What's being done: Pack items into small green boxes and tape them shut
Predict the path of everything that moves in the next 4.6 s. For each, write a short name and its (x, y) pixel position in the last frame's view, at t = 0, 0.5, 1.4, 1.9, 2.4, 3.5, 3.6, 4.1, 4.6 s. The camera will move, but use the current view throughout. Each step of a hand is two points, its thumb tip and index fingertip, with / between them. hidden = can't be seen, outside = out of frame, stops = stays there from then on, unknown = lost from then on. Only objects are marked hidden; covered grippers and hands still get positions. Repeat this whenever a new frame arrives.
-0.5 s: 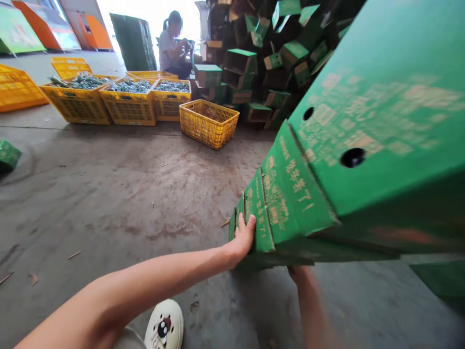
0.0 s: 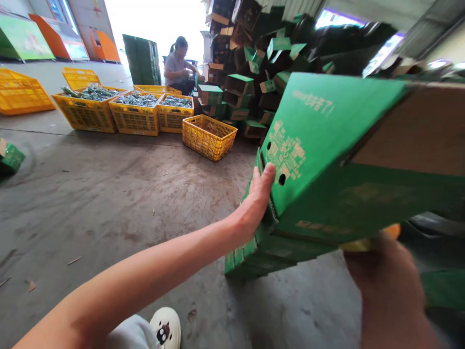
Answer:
yellow and black tape dispenser: (374, 238) (422, 190) (409, 210) hidden hidden (115, 248) (116, 237) (121, 243) (152, 225)
small green cardboard box: (347, 165) (314, 168) (334, 164) (379, 175) hidden (85, 244) (80, 243) outside outside
small green cardboard box: (302, 236) (302, 236) (302, 236) (376, 288) hidden (64, 290) (54, 289) (67, 275) (112, 255)
right hand: (359, 218)/(353, 210) (396, 176)/(344, 176) (363, 197)/(350, 204) (386, 216)/(370, 208) outside/(405, 142) (99, 242)/(113, 253) (99, 229)/(113, 246) (98, 248)/(102, 260) (139, 244)/(139, 244)

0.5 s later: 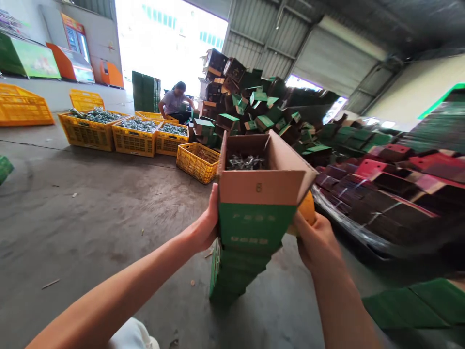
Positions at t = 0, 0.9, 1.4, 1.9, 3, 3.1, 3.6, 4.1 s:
yellow and black tape dispenser: (304, 213) (316, 226) hidden hidden (111, 260) (114, 249) (115, 256) (145, 240)
small green cardboard box: (262, 199) (281, 196) (304, 204) (346, 124) (81, 256) (78, 254) outside outside
small green cardboard box: (251, 254) (251, 254) (289, 267) (263, 275) (58, 301) (51, 298) (58, 288) (103, 269)
right hand: (289, 206)/(279, 204) (293, 218)/(292, 223) (307, 230)/(303, 226) (306, 191)/(290, 191) (98, 253)/(106, 266) (100, 241)/(108, 259) (90, 261)/(93, 273) (129, 260)/(129, 259)

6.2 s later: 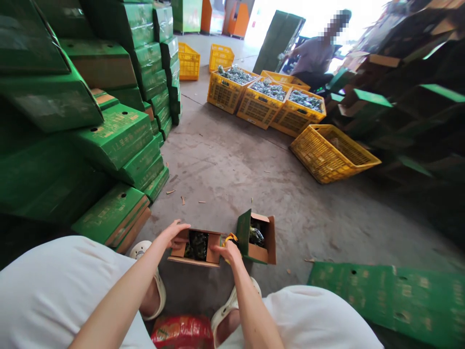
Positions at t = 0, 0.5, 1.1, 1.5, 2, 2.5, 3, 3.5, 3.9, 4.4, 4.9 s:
yellow and black tape dispenser: hidden (230, 244) (217, 223) (217, 223) (216, 223) (217, 216) (207, 231) (208, 227) (198, 236) stops
left hand: (189, 225)/(182, 221) (187, 238)/(178, 226) (198, 251)/(195, 226) (206, 258)/(198, 225) (202, 247)/(201, 227) (199, 260)/(200, 229) (198, 260)/(199, 231) (197, 260)/(200, 230) (194, 260)/(203, 237) (177, 240)/(183, 230) (185, 228)/(183, 232)

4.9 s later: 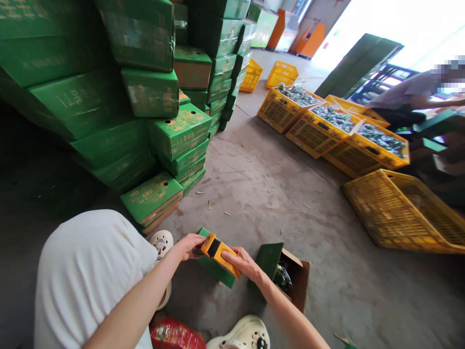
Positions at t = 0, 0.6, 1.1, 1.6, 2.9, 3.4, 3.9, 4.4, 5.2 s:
yellow and black tape dispenser: (220, 255) (220, 255) (215, 256) hidden (216, 257) (224, 257) (232, 257) (239, 257) (262, 274)
small green cardboard box: (216, 260) (216, 260) (216, 260) (213, 256) (217, 259) (217, 260) (214, 253) (208, 239) (207, 241)
left hand: (211, 239)/(206, 241) (199, 229)/(199, 231) (182, 226)/(184, 227) (189, 232)/(191, 234) (190, 264)/(207, 231) (193, 265)/(214, 235) (203, 264)/(220, 238) (199, 252)/(214, 228) (211, 254)/(233, 245)

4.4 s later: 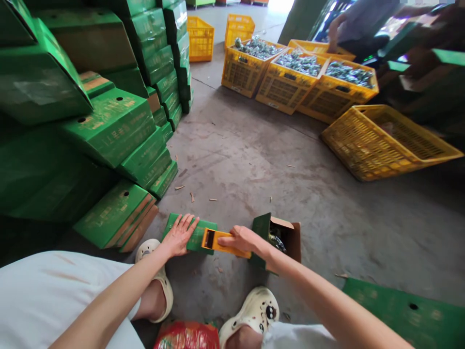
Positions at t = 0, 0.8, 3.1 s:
yellow and black tape dispenser: (225, 242) (251, 251) (223, 262)
small green cardboard box: (190, 235) (189, 236) (189, 257)
left hand: (187, 249)/(197, 219) (200, 246)/(219, 231) (206, 244)/(206, 241)
right hand: (218, 243)/(233, 247) (242, 250)/(256, 252) (220, 266)/(238, 268)

